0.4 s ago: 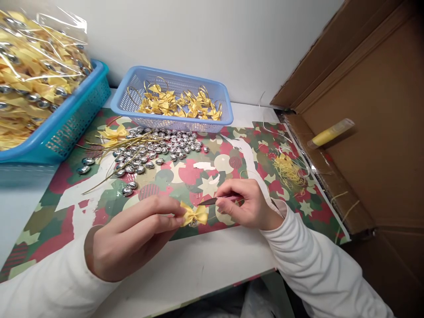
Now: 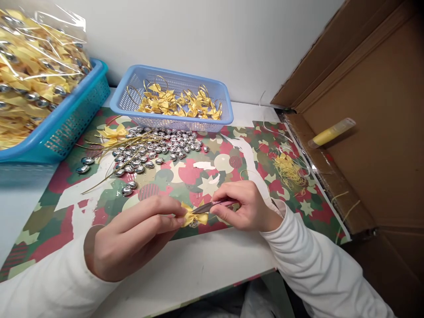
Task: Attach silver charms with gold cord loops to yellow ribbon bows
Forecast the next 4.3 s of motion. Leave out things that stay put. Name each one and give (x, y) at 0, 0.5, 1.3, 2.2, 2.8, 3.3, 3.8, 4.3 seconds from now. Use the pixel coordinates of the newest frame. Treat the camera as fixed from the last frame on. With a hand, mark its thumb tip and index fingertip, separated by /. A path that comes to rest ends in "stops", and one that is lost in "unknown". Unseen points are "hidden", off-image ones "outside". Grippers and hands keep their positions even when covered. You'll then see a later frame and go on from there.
yellow ribbon bow with silver charm: (194, 217) (195, 216) (195, 217) (193, 219) (192, 224) (198, 218) (175, 191) (167, 189)
pink thread snips: (213, 205) (215, 204) (211, 201) (224, 176) (228, 173) stops
left hand: (171, 221)/(181, 229) (175, 220)/(182, 229) (173, 221)/(183, 229) (172, 227)/(180, 238) (177, 235)/(187, 243) (179, 231)/(181, 243) (168, 196)/(171, 195) (160, 192)/(155, 195)
right hand: (209, 207)/(216, 209) (211, 205)/(218, 208) (209, 204)/(215, 200) (220, 179)/(224, 178) (194, 221)/(198, 227) (206, 195)/(207, 204) (205, 278)/(181, 278) (314, 128)/(312, 151)

